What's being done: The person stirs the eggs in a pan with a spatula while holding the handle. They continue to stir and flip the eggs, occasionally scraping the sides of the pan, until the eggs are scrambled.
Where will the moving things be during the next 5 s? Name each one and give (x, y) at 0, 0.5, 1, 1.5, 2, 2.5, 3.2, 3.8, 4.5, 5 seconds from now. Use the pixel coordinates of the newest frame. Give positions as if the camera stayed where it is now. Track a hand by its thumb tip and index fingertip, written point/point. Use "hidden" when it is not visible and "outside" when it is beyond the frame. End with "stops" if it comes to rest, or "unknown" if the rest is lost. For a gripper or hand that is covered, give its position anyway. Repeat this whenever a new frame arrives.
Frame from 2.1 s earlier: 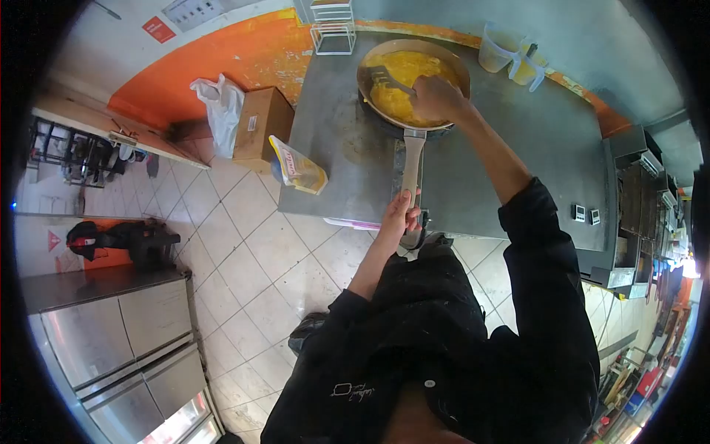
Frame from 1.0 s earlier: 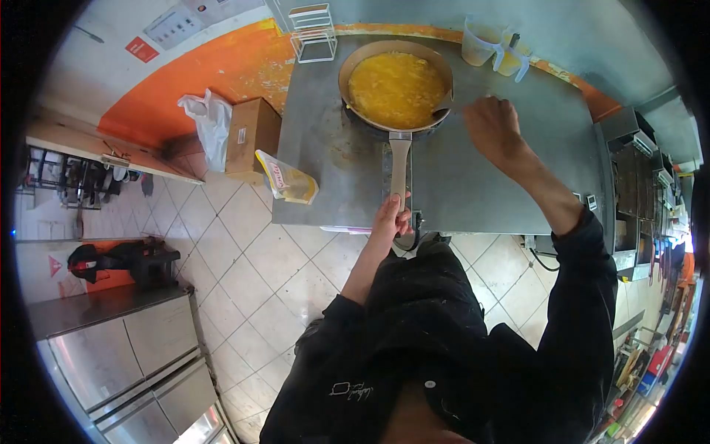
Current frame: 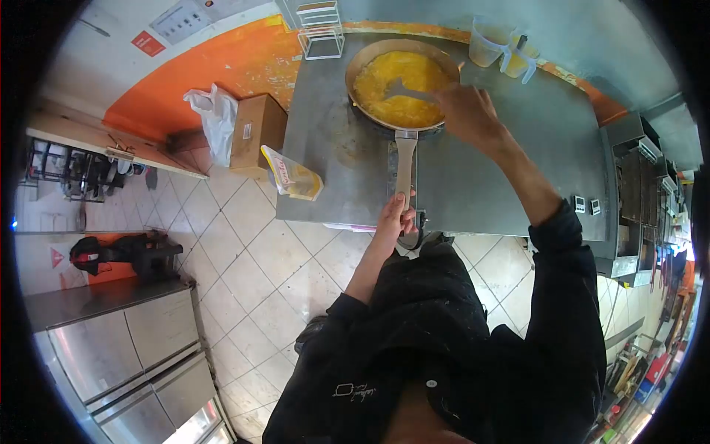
gray slotted spatula: (419, 95) (444, 114) (416, 91) (450, 122) (426, 84) (430, 114) (443, 137) (417, 94) (448, 62) (413, 63)
right hand: (448, 103)/(442, 98) (465, 127)/(459, 121) (430, 100)/(428, 97) (471, 142)/(465, 134) (443, 101)/(440, 98) (449, 127)/(445, 122) (473, 153)/(470, 151) (433, 110)/(430, 105) (464, 66)/(460, 60) (427, 74)/(428, 71)

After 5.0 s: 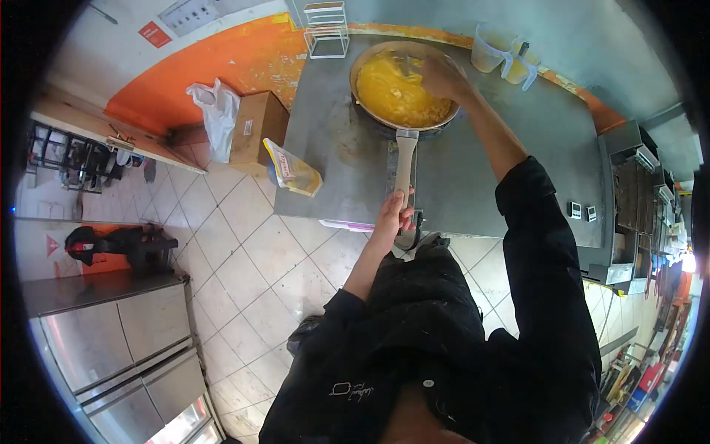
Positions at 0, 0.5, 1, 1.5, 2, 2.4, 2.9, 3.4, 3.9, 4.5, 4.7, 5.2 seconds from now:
gray slotted spatula: (417, 64) (408, 107) (451, 135) (399, 91) (435, 81) (453, 128) (428, 103) (429, 68) (420, 101) (472, 112) (469, 112) (435, 73)
right hand: (430, 75)/(431, 72) (435, 121)/(432, 116) (485, 145)/(481, 137) (415, 102)/(418, 106) (459, 101)/(457, 98) (478, 142)/(472, 134) (441, 117)/(440, 116) (443, 81)/(442, 80) (439, 115)/(432, 110) (502, 132)/(488, 117) (490, 122)/(488, 122) (448, 90)/(447, 85)

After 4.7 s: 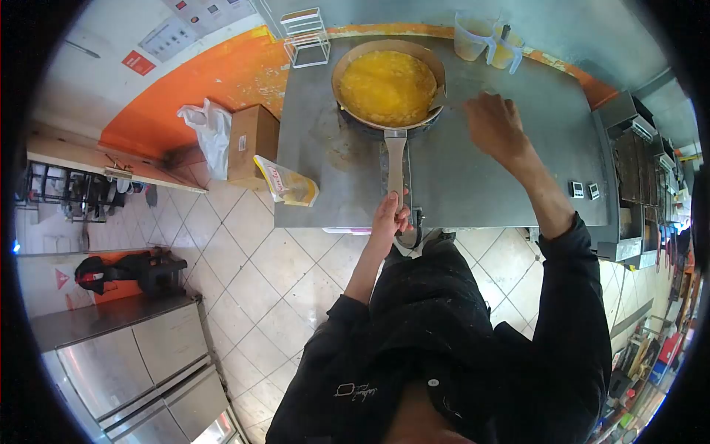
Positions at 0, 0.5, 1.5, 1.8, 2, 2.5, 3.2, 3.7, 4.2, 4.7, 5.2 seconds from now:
gray slotted spatula: (453, 104) (415, 68) (412, 122) (375, 90) (378, 75) (431, 84) (403, 104) (408, 74) (405, 62) (411, 102) (445, 63)
right hand: (475, 112)/(473, 112) (431, 84)/(429, 79) (444, 121)/(446, 126) (391, 96)/(394, 99) (389, 85)/(391, 82) (461, 88)/(456, 83) (421, 122)/(415, 110) (428, 90)/(426, 80) (413, 74)/(411, 68) (438, 116)/(432, 111) (459, 65)/(460, 62)

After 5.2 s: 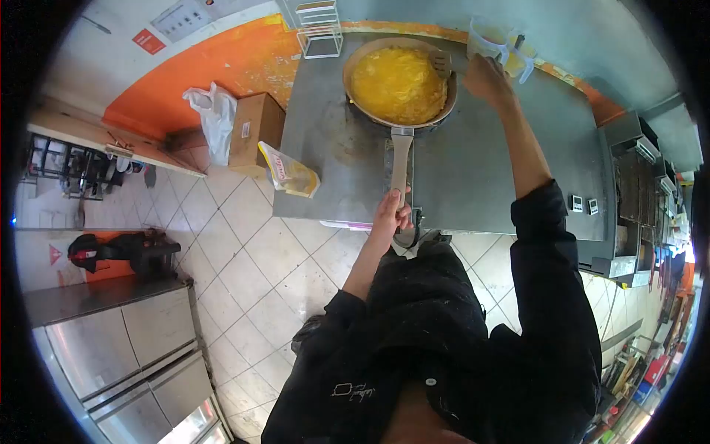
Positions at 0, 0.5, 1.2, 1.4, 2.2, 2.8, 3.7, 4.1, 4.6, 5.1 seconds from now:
gray slotted spatula: (458, 67) (408, 59) (431, 120) (408, 122) (447, 83) (451, 92) (442, 113) (420, 112) (420, 77) (407, 92)
right hand: (472, 69)/(473, 67) (426, 59)/(427, 63) (460, 123)/(455, 123) (430, 132)/(428, 133) (479, 89)/(470, 85) (467, 103)/(468, 103) (482, 116)/(471, 111) (439, 126)/(428, 113) (440, 90)/(436, 86) (424, 108)/(417, 100)

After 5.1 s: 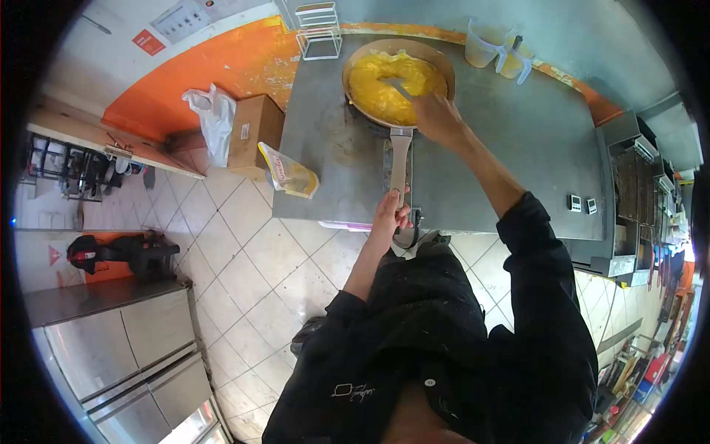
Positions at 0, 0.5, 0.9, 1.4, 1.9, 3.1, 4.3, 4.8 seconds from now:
gray slotted spatula: (406, 93) (420, 99) (416, 89) (420, 93) (421, 93) (430, 97) (427, 95) (418, 90)
left hand: (394, 188)/(409, 188) (403, 183)/(414, 185) (405, 189)/(415, 189) (403, 189)/(415, 189) (402, 195)/(417, 199) (402, 195)/(417, 208) stops
right hand: (422, 109)/(416, 101) (435, 110)/(430, 106) (430, 100)/(427, 98) (434, 100)/(432, 98) (436, 102)/(434, 103) (452, 104)/(455, 106) (447, 93)/(450, 95) (431, 92)/(434, 96)

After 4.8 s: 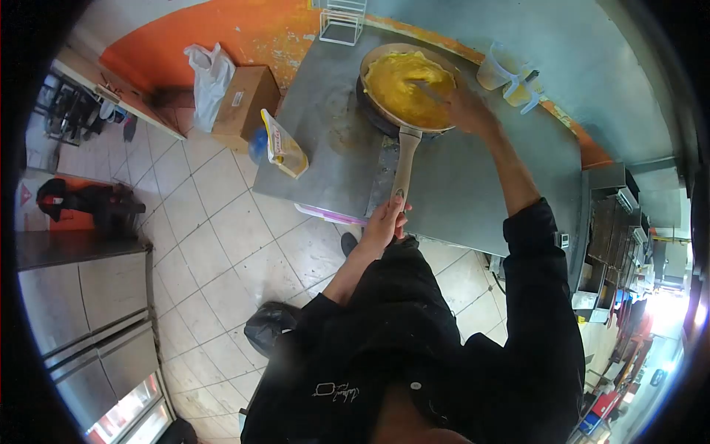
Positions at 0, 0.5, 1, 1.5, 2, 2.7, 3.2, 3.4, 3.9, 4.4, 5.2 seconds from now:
gray slotted spatula: (436, 97) (443, 114) (447, 105) (435, 95) (428, 112) (438, 105) (426, 115) (445, 111) (429, 106) (438, 115) (449, 114)
right hand: (448, 101)/(449, 106) (461, 115)/(462, 117) (466, 104)/(468, 106) (450, 98)/(451, 99) (445, 117)/(441, 117) (452, 118)/(454, 112) (447, 125)/(449, 123) (463, 121)/(466, 122) (444, 114)/(447, 113) (460, 122)/(464, 120) (467, 120)/(472, 118)

